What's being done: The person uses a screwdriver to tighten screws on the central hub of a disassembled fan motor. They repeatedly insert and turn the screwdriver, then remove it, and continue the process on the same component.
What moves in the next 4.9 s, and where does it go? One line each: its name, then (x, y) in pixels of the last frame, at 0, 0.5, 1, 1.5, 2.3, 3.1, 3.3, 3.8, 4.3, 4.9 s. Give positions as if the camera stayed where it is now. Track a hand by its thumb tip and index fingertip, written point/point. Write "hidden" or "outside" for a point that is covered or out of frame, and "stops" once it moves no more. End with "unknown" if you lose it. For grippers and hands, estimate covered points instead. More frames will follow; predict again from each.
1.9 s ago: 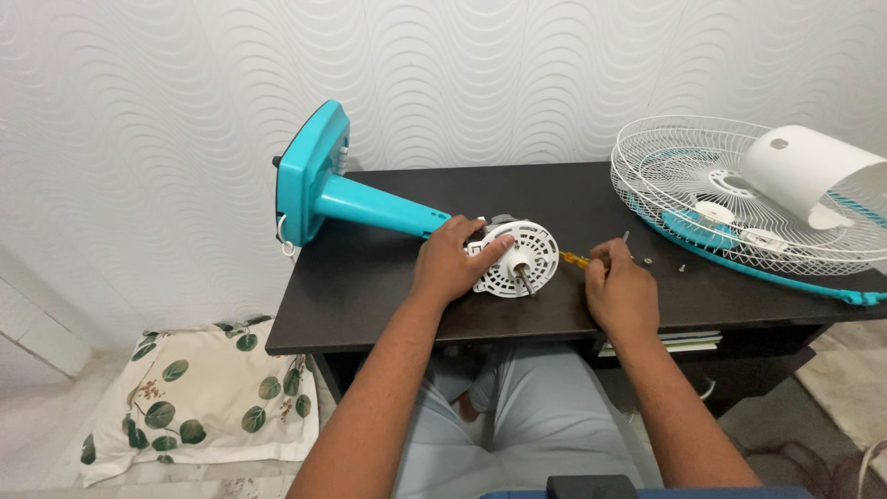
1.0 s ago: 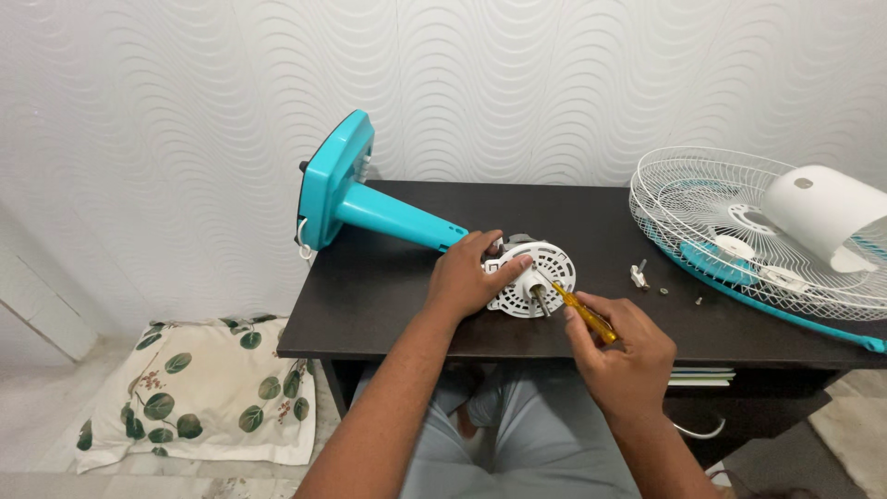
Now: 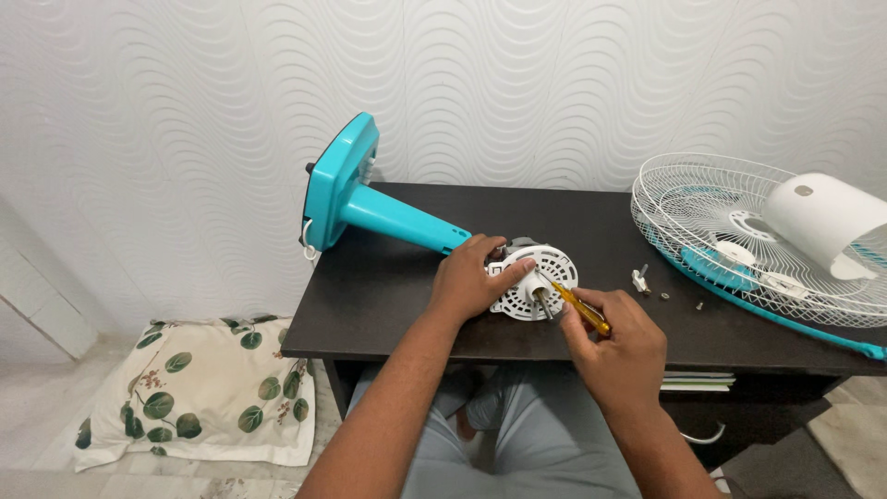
left hand: (533, 266)/(502, 244) (533, 266)/(500, 246) (533, 266)/(500, 245) (532, 267)/(500, 243) (529, 282)/(535, 248) (528, 277)/(522, 227) (529, 274)/(526, 242) stops
right hand: (566, 305)/(577, 293) (565, 307)/(575, 295) (561, 306)/(572, 293) (581, 280)/(586, 286) (564, 291)/(573, 291) (562, 304)/(577, 289) (572, 296)/(584, 290) (563, 304)/(576, 298) stops

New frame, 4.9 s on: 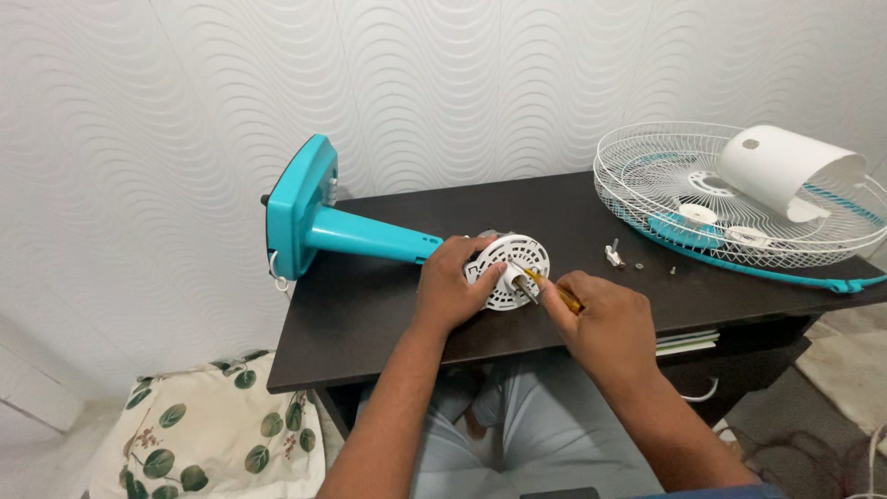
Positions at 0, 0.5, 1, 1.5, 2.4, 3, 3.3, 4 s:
right hand: (542, 286)/(559, 291) (543, 290)/(557, 287) (546, 291)/(557, 281) (540, 297)/(554, 279) (541, 283)/(552, 280) (544, 275)/(553, 284) (563, 269)/(559, 274) (542, 283)/(553, 273)

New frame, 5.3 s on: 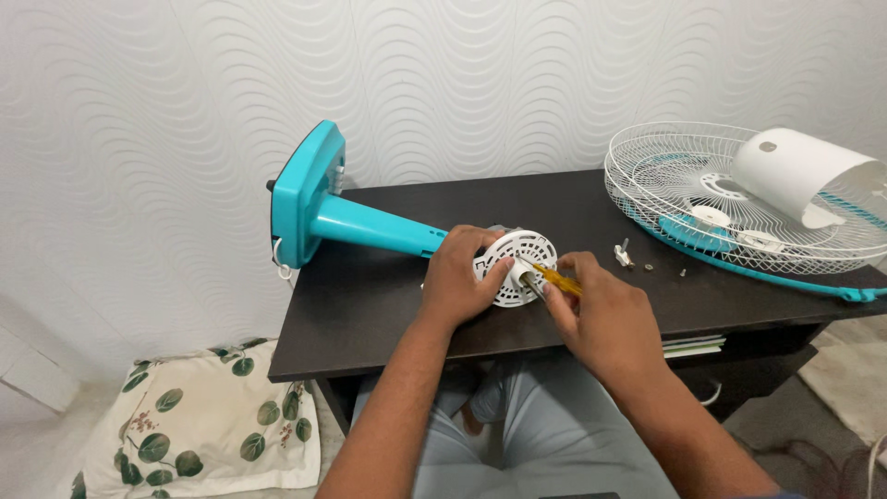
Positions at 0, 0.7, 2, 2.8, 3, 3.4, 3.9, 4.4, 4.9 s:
yellow-handled screwdriver: (554, 279) (541, 272) (535, 269) (536, 268) (537, 267) (538, 268) (540, 270) (544, 270) (547, 270)

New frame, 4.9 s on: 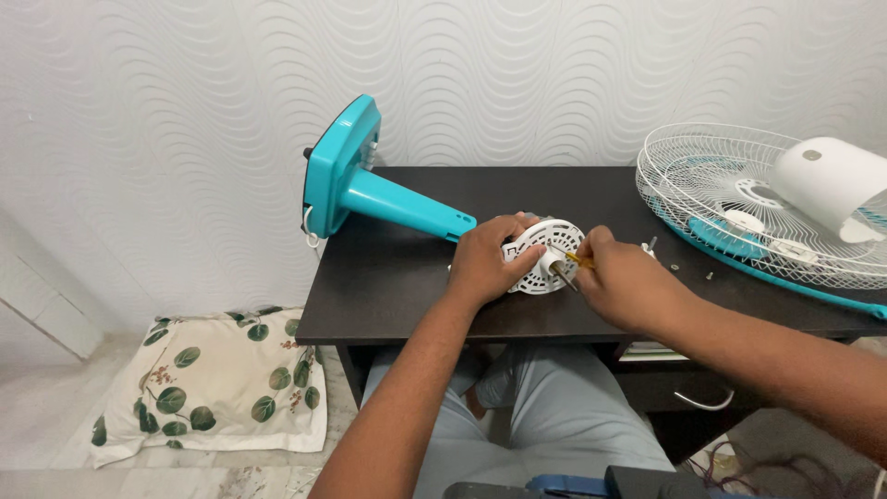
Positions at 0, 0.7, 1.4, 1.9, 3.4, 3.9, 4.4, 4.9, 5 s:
yellow-handled screwdriver: (578, 259) (569, 253) (619, 242) (623, 253) (730, 272) (627, 283) (589, 273) (556, 298) (559, 290)
teal fan stand with white motor: (423, 213) (424, 211) (434, 203) (443, 194) (424, 208) stops
left hand: (540, 250)/(522, 243) (540, 247)/(524, 239) (548, 243)/(534, 233) (556, 234)/(518, 225) (526, 225)/(496, 251) (527, 224)/(505, 241) stops
right hand: (579, 269)/(591, 254) (576, 270)/(579, 269) (621, 251)/(610, 250) (615, 257)/(620, 268) (714, 269)/(734, 275) (609, 282)/(618, 274) (567, 274)/(574, 268) (557, 300)/(554, 280) (555, 289)/(554, 273)

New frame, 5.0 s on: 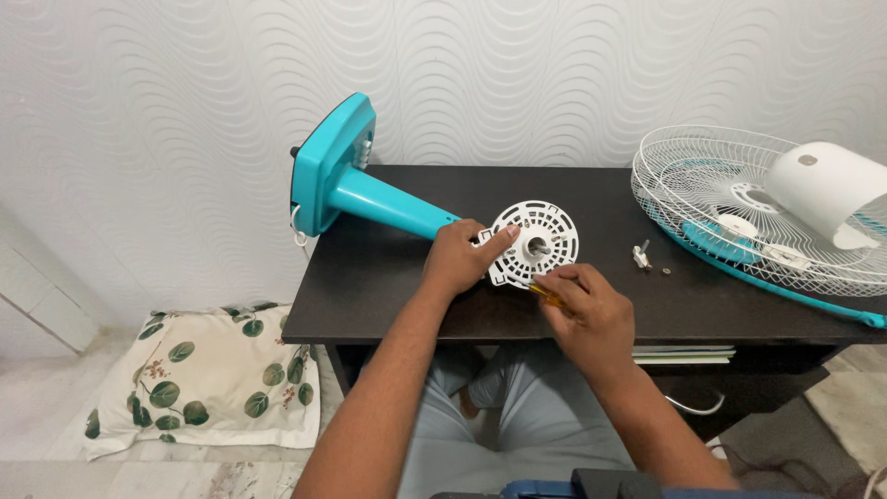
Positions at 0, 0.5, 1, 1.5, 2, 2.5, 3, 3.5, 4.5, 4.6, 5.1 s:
yellow-handled screwdriver: (545, 294) (554, 276) (554, 274) (554, 276) (561, 271) (560, 270) (569, 295) (585, 311) (579, 307) stops
left hand: (516, 232)/(494, 244) (518, 236)/(492, 247) (518, 237)/(490, 249) (521, 234)/(491, 242) (520, 235)/(493, 243) (522, 236)/(492, 244) (524, 237)/(493, 240) (530, 249)/(492, 249) stops
right hand: (541, 293)/(539, 277) (544, 277)/(552, 266) (542, 272)/(552, 264) (544, 275)/(551, 264) (547, 270)/(555, 261) (546, 271)/(558, 265) (555, 292)/(565, 278) (583, 319)/(593, 307) (581, 318)/(585, 305) stops

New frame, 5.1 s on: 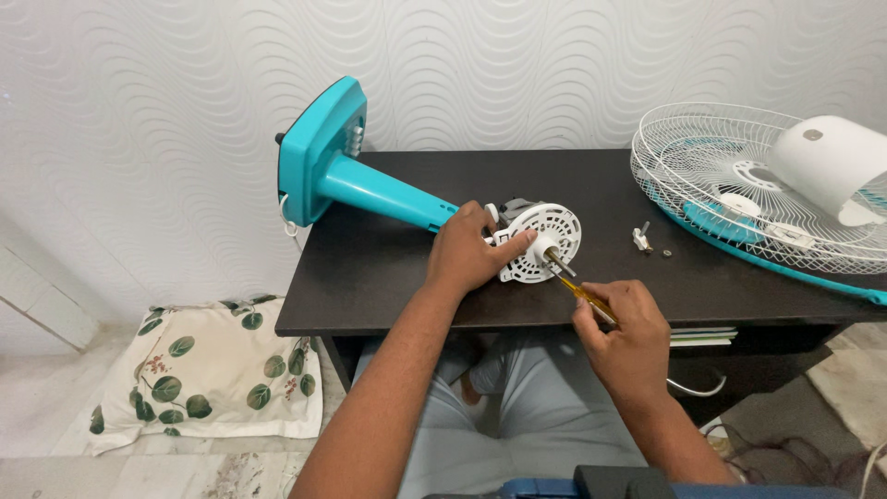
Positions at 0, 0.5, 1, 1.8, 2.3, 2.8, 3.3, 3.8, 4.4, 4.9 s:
right hand: (582, 301)/(586, 288) (580, 300)/(585, 286) (578, 295)/(583, 284) (593, 298)/(600, 291) (583, 294)/(590, 287) (581, 293)/(589, 295) (579, 298)/(588, 285) (575, 294)/(577, 290) (569, 294)/(563, 305) (570, 303)/(581, 299)

